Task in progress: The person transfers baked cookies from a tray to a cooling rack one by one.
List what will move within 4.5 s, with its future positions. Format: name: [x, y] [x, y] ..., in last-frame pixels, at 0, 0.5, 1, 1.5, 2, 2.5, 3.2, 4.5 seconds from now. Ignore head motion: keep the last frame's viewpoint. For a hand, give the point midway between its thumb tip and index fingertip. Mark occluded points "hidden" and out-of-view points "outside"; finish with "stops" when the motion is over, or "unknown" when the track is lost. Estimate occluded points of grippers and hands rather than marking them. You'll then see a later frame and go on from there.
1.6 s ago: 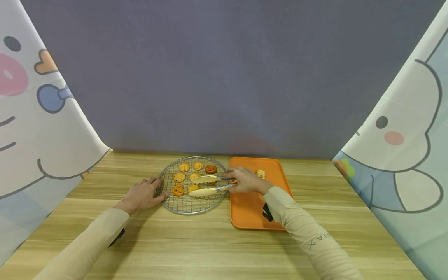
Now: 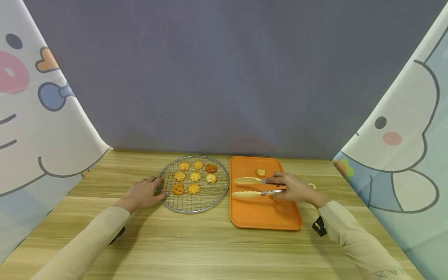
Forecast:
metal tongs with cream tips: [262, 187] [277, 188] [293, 189] [300, 194] [302, 196] [302, 195] [297, 193] [254, 185]
golden star-shaped cookie: [277, 198] [277, 198] [277, 198] [277, 198] [277, 198] [277, 195] [273, 192] [230, 187]
right hand: [270, 190] [289, 190] [304, 193] [314, 198] [315, 200] [315, 200] [310, 197] [264, 187]

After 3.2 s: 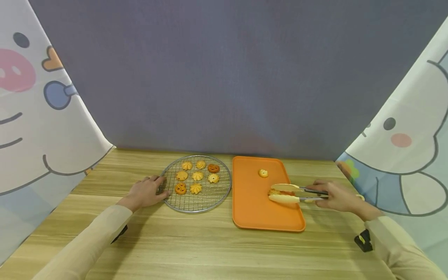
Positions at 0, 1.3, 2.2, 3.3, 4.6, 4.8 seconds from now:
metal tongs with cream tips: [300, 194] [256, 186] [233, 185] [234, 184] [268, 176] [274, 175]
golden star-shaped cookie: [275, 193] [233, 187] [211, 188] stops
right hand: [313, 198] [266, 188] [241, 186] [242, 186] [278, 179] [284, 179]

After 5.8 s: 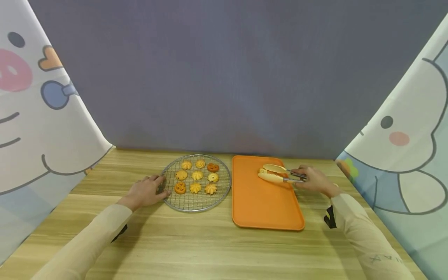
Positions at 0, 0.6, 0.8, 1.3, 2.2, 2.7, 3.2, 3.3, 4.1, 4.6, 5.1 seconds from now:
metal tongs with cream tips: [284, 176] [285, 176] [284, 175] [285, 175] [270, 177] [252, 181] [232, 187] [230, 188] [222, 192] [223, 192] [236, 182]
round pale cookie with dark specks: [263, 171] [263, 171] [263, 171] [264, 171] [247, 176] [227, 183] [208, 193] [204, 194] [196, 200] stops
right hand: [295, 180] [296, 179] [296, 179] [296, 179] [281, 179] [262, 184] [242, 190] [238, 191] [229, 194] [230, 194] [245, 185]

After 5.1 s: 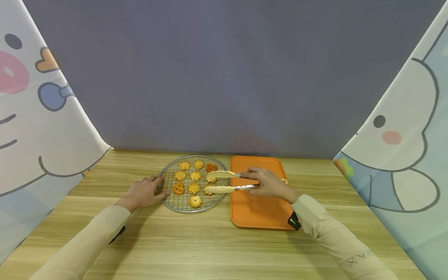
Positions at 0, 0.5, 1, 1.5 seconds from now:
metal tongs with cream tips: [234, 182] [263, 174] [287, 170] [306, 171]
right hand: [244, 185] [273, 178] [298, 176] [316, 179]

